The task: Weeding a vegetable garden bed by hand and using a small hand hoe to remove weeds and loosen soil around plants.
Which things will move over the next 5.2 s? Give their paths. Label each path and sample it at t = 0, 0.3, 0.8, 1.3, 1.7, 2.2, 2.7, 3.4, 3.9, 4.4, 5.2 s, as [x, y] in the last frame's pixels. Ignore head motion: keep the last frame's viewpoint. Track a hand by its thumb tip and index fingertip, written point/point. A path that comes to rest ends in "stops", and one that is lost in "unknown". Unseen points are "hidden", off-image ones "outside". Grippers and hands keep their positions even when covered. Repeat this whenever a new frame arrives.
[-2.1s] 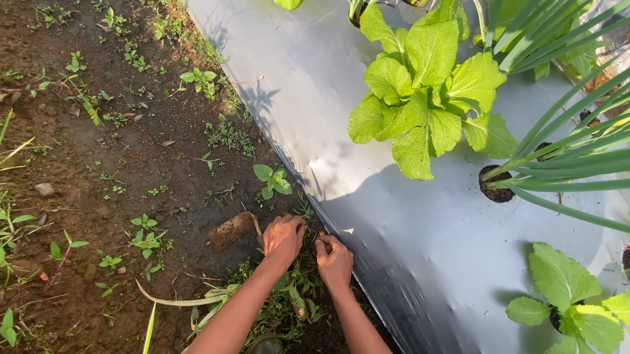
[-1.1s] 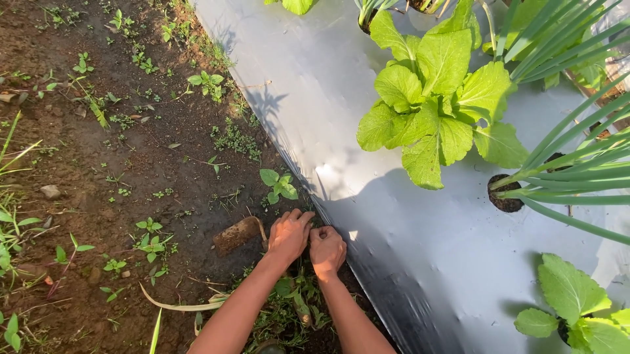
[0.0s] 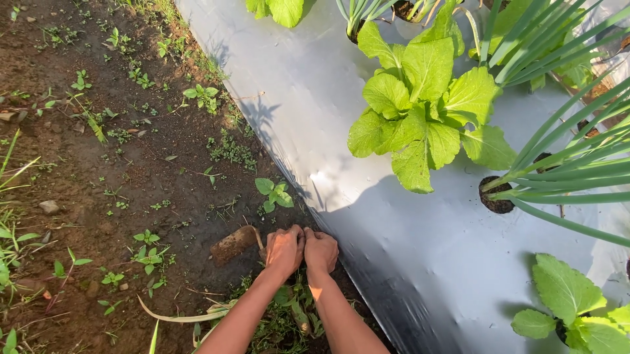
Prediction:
right hand: [308, 227]/[308, 237] [309, 228]/[308, 236] [313, 232]/[308, 238] [315, 237]/[309, 244] [313, 257]/[317, 269] [317, 262]/[320, 266] [316, 232]/[310, 223] [319, 234]/[314, 223] [320, 236]/[313, 229] [315, 231]/[310, 222] [314, 236]/[312, 234]

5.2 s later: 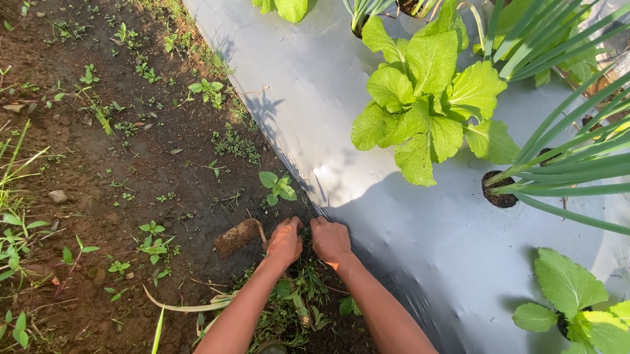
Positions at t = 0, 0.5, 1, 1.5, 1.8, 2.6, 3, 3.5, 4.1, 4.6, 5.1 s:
small grassy weed tuft: hidden hidden hidden [321, 214] [317, 212] [308, 207] [310, 207] hidden hidden hidden hidden
left hand: [299, 238]/[299, 230] [299, 236]/[299, 226] [296, 237]/[298, 224] [298, 236]/[300, 224] [296, 238]/[296, 224] [302, 230]/[301, 225] [299, 231]/[301, 224] [294, 229]/[300, 219] [292, 255]/[299, 239] [303, 253]/[308, 247] [315, 264]/[313, 254]
right hand: [316, 230]/[315, 229] [314, 235]/[310, 231] [311, 233]/[311, 235] [318, 214]/[316, 214] [311, 234]/[309, 230] [312, 209]/[313, 203] [310, 210]/[310, 204] [321, 248]/[313, 244] [321, 255]/[316, 249] [317, 272]/[318, 272] [336, 252]/[338, 252]

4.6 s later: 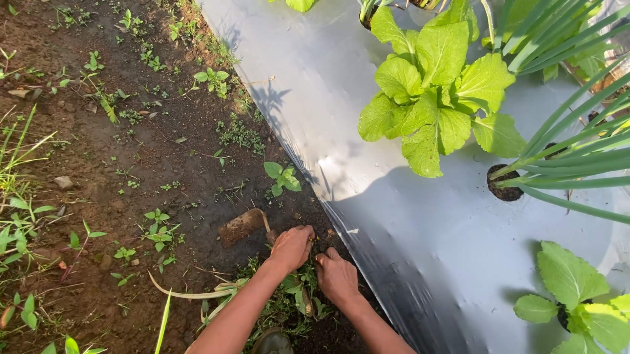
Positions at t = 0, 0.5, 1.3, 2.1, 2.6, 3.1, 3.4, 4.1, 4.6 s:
left hand: [306, 244]/[310, 238] [317, 256]/[315, 246] [304, 253]/[301, 261] [261, 207]/[256, 200] [278, 203]/[274, 200] [282, 203]/[276, 198] [283, 204]/[278, 199] [268, 197]/[263, 188] [270, 194]/[264, 186]
right hand: [319, 263]/[320, 263] [339, 243]/[340, 244] [323, 253]/[322, 251] [285, 189]/[278, 192] [290, 186]/[292, 183] [295, 219]/[301, 221] [290, 187]/[293, 179] [301, 195]/[305, 193] [302, 185]/[311, 189]

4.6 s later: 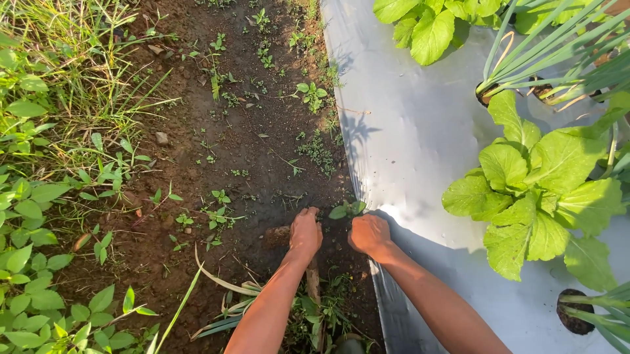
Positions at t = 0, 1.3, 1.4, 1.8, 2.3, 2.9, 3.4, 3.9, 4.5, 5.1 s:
broad-leaved weed seedling: [348, 209] [340, 284] stops
left hand: [316, 220]/[314, 210] [315, 218]/[314, 211] [316, 219]/[314, 211] [315, 222]/[315, 213] [315, 224]/[316, 214] [316, 225]/[316, 216] [324, 229]/[323, 223] stops
right hand: [351, 226]/[358, 233] [332, 238]/[331, 228] [331, 237]/[329, 228] [328, 223]/[327, 218] [328, 229]/[328, 227] [332, 218]/[335, 217] [338, 204]/[341, 203] [340, 221]/[341, 219] [355, 197]/[355, 199] [342, 222]/[347, 222]

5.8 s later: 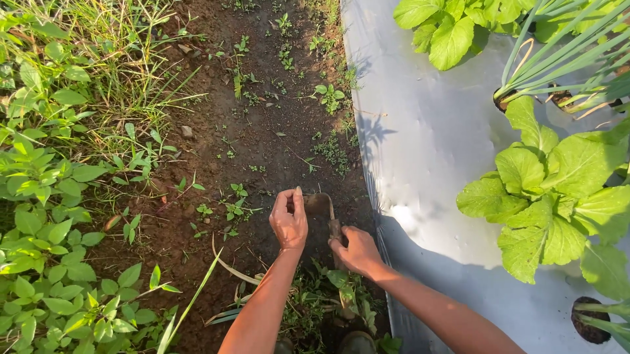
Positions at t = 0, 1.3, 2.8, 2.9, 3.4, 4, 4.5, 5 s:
small hand hoe with wooden handle: [335, 227] [359, 179] stops
left hand: [295, 191]/[299, 196] [332, 275]/[335, 270] [298, 205]/[293, 198] [298, 204]/[295, 196] [297, 208]/[292, 197] [296, 215]/[289, 202] [296, 217]/[290, 202] [275, 217]/[268, 204]
right hand: [332, 237]/[340, 238] [358, 190]/[368, 183] [312, 192]/[313, 194] [313, 191]/[314, 193] [304, 194]/[304, 194] [298, 196]/[299, 193] [294, 191]/[298, 187] [289, 197]/[291, 194]

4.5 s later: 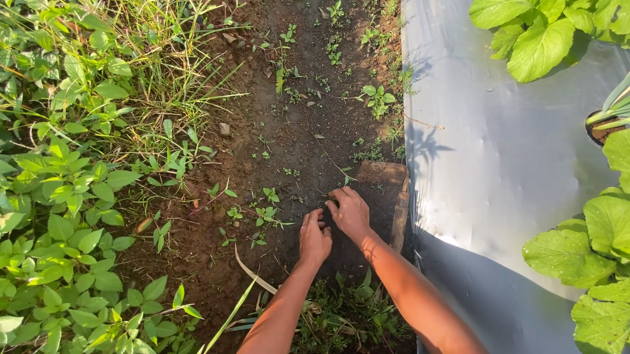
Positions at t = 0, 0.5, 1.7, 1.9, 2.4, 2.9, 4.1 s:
left hand: [326, 230]/[322, 213] [305, 227]/[299, 212] [298, 243]/[292, 223] [297, 244]/[291, 223] [297, 246]/[292, 224] [276, 241]/[273, 228] [236, 244]/[229, 239]
right hand: [328, 202]/[332, 198] [322, 207]/[324, 204] [293, 200]/[296, 196] [295, 199]/[298, 193] [302, 217]/[303, 212] [306, 236]/[308, 231] [248, 246]/[250, 247]

